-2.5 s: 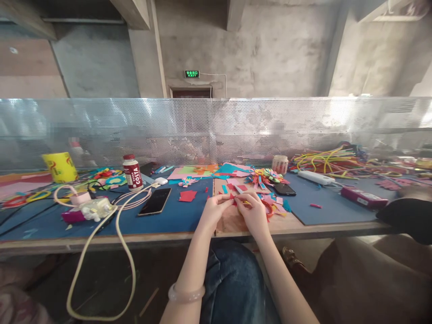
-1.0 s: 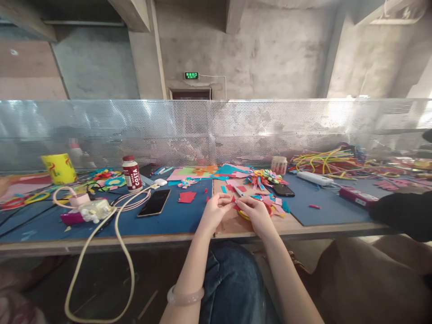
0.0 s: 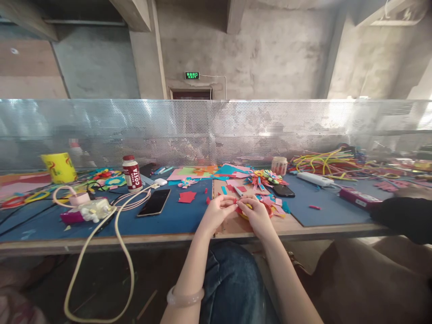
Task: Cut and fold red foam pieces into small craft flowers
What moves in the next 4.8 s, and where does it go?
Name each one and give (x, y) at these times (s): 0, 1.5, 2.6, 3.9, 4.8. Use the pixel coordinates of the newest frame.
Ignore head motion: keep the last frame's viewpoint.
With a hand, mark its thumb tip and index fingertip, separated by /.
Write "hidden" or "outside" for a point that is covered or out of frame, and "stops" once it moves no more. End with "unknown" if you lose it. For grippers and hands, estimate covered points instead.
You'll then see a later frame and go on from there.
left hand: (238, 205)/(236, 200) (235, 204)/(234, 197) (236, 202)/(236, 194) (235, 202)/(231, 193) (236, 202)/(229, 192)

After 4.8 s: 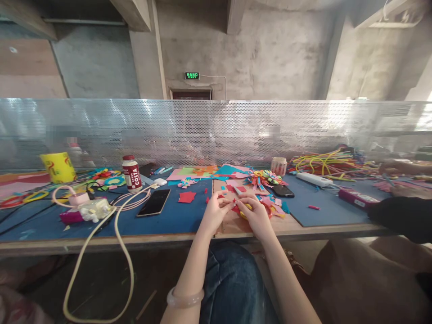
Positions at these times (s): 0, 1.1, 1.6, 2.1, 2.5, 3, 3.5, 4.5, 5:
small red foam piece: (234, 202) (226, 199) (226, 198) (223, 197) (223, 197) (223, 197) (223, 196) (223, 197) (227, 200)
left hand: (235, 202)/(229, 192) (229, 199)/(226, 197) (227, 199)/(225, 196) stops
right hand: (239, 201)/(236, 204) (250, 202)/(244, 209) unknown

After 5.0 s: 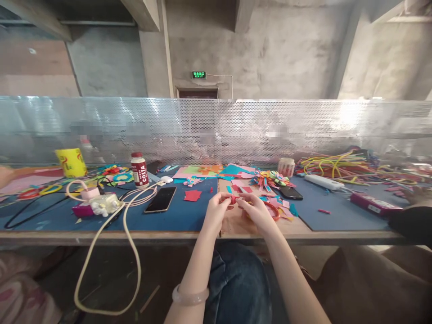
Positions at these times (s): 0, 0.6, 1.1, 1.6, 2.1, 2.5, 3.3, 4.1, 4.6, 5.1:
small red foam piece: (234, 200) (237, 201) (238, 203) (239, 203) stops
right hand: (238, 198)/(238, 198) (239, 201)/(240, 205) (241, 201)/(242, 204) stops

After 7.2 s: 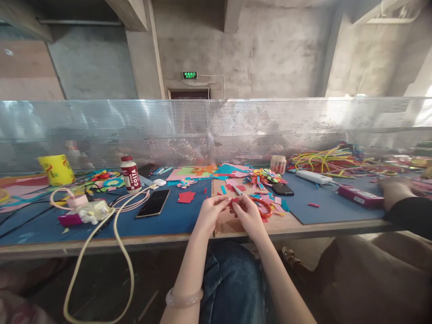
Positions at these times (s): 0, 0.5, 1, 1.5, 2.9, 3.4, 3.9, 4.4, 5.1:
right hand: (233, 203)/(235, 207) (233, 200)/(234, 206) (236, 198)/(237, 203) (234, 201)/(231, 197) (233, 201)/(230, 202) (232, 201)/(230, 201) (233, 201)/(231, 202) (234, 201)/(233, 202) (235, 200)/(236, 201)

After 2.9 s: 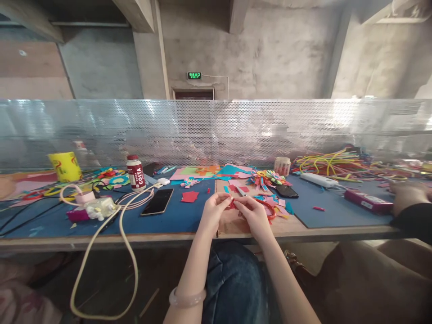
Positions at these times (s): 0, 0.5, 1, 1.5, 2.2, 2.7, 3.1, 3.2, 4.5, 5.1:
left hand: (232, 197)/(231, 196) (233, 198)/(232, 198) (233, 199)/(231, 198) (234, 199)/(233, 199) (239, 205)/(238, 201) stops

